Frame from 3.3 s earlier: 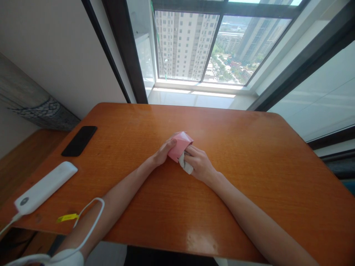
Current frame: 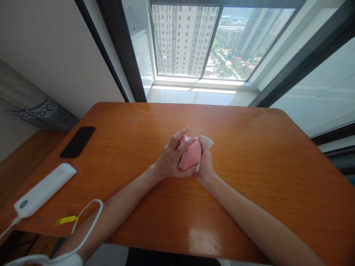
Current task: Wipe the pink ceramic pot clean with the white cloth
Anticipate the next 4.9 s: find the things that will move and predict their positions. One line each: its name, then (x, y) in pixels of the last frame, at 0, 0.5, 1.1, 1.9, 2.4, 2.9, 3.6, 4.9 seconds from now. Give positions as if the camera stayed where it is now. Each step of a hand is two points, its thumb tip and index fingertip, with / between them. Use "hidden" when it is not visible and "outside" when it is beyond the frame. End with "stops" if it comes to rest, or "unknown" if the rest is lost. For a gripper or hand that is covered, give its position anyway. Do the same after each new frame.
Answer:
pink ceramic pot: (189, 153) (187, 154) (186, 148) (183, 150) (174, 147) (173, 148) (178, 145) (179, 145)
white cloth: (204, 157) (201, 161) (199, 152) (200, 152) (200, 140) (172, 141) (194, 148) (196, 147)
left hand: (197, 171)/(196, 141) (188, 137)/(197, 143) (193, 158)/(188, 133) (183, 138)/(192, 137) (173, 131)/(183, 136) (168, 131)/(180, 134) (184, 155)/(178, 132) (176, 140)/(179, 125)

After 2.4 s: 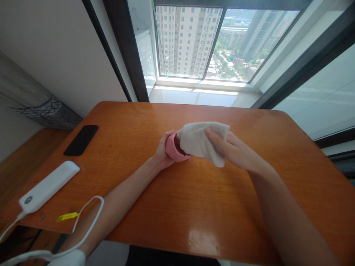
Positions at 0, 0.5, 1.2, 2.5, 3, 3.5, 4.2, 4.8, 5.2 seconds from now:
white cloth: (203, 140) (175, 140) (197, 148) (199, 147) (188, 157) (191, 152) (197, 150) (188, 162) (197, 151)
left hand: (175, 131)/(185, 136) (171, 130)/(182, 134) (187, 155)/(181, 132) (179, 140)/(182, 125) (174, 133)/(187, 133) (174, 135)/(184, 131) (176, 136)/(183, 130) (175, 135)/(189, 135) (176, 138)/(184, 131)
right hand: (204, 134)/(205, 142) (177, 154)/(173, 136) (193, 132)/(188, 139) (190, 137)/(190, 139) (191, 164)/(195, 166) (187, 156)/(191, 157) (191, 147)/(192, 139) (191, 165)/(197, 169) (192, 150)/(189, 142)

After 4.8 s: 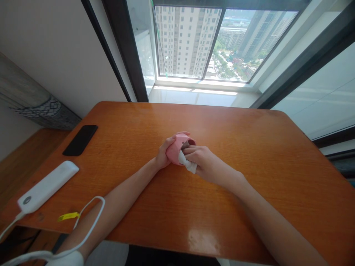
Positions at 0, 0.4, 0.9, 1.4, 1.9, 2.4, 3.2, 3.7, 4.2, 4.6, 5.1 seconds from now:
white cloth: (187, 161) (196, 151) (188, 157) (182, 159) (197, 151) (194, 148) (185, 163) (186, 162) (193, 156) (196, 152) (192, 154)
left hand: (174, 135)/(188, 135) (175, 137)/(184, 131) (172, 136)/(185, 135) (170, 130)/(186, 133) (178, 150)/(177, 125) (178, 147)/(177, 128) (174, 136)/(186, 132) (174, 135)/(185, 132) (176, 139)/(185, 132) (179, 145)/(181, 129) (176, 142)/(182, 130)
right hand: (190, 165)/(196, 169) (191, 150)/(188, 141) (183, 159)/(190, 166) (190, 165)/(186, 166) (187, 136)/(190, 145) (184, 143)/(187, 142) (186, 163)/(183, 169) (192, 162)/(182, 167) (186, 148)/(184, 143) (190, 141)/(191, 138) (185, 155)/(186, 153)

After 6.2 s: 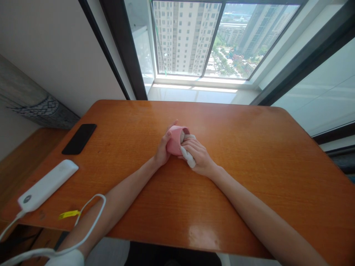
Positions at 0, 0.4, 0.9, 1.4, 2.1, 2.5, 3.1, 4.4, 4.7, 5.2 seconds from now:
pink ceramic pot: (177, 140) (188, 138) (192, 148) (196, 147) (194, 150) (195, 144) (191, 148) (194, 148) (192, 145) (189, 148)
white cloth: (188, 153) (203, 148) (206, 150) hidden hidden (205, 147) (207, 153) (204, 152) (205, 148) (203, 149)
left hand: (169, 132)/(178, 123) (195, 153)/(182, 123) (199, 167)/(197, 134) (203, 163)/(196, 130) (186, 160)/(205, 144) (202, 160)/(190, 131) (190, 133)/(199, 153) (195, 162)/(200, 143) (201, 156)/(192, 129) (190, 147)/(193, 130)
right hand: (178, 158)/(179, 157) (201, 133)/(196, 134) (201, 134)/(196, 137) (206, 130)/(196, 136) (198, 131)/(189, 137) (211, 130)/(200, 139) (196, 150)/(198, 162) (204, 128)/(197, 140) (203, 136)/(198, 148) (189, 143)/(198, 157)

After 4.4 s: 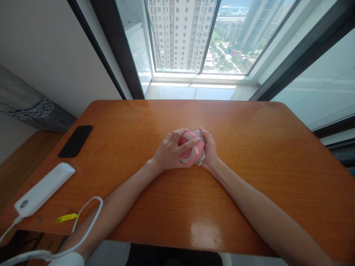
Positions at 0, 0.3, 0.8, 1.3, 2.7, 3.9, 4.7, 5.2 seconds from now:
pink ceramic pot: (191, 147) (189, 144) (185, 148) (186, 149) (186, 148) (186, 150) (182, 150) (187, 149)
white cloth: (201, 151) (202, 147) (200, 148) (194, 162) (195, 161) (195, 162) (196, 151) (192, 158)
left hand: (193, 161)/(197, 142) (198, 155)/(189, 128) (186, 146)/(190, 129) (191, 162)/(187, 133) (190, 162)/(186, 133) (188, 170)/(186, 134) (180, 163)/(184, 128) (184, 172)/(184, 133)
right hand: (201, 126)/(193, 138) (200, 134)/(195, 147) (186, 142)/(195, 156) (197, 132)/(192, 145) (196, 133)/(192, 145) (199, 130)/(188, 142) (181, 149)/(191, 157) unknown

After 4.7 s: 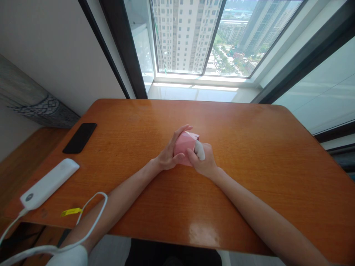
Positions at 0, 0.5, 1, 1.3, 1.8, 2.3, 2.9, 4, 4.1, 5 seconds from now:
white cloth: (199, 150) (195, 157) (192, 163) (202, 147) (196, 166) (189, 157) hidden (196, 164) (197, 158) hidden
left hand: (184, 162)/(188, 127) (187, 170)/(188, 132) (175, 153)/(190, 133) (180, 163)/(184, 126) (187, 166)/(189, 135) (177, 140)/(191, 130) (185, 161)/(189, 132) (186, 160)/(190, 133) (183, 158)/(189, 132) (187, 161)/(189, 131)

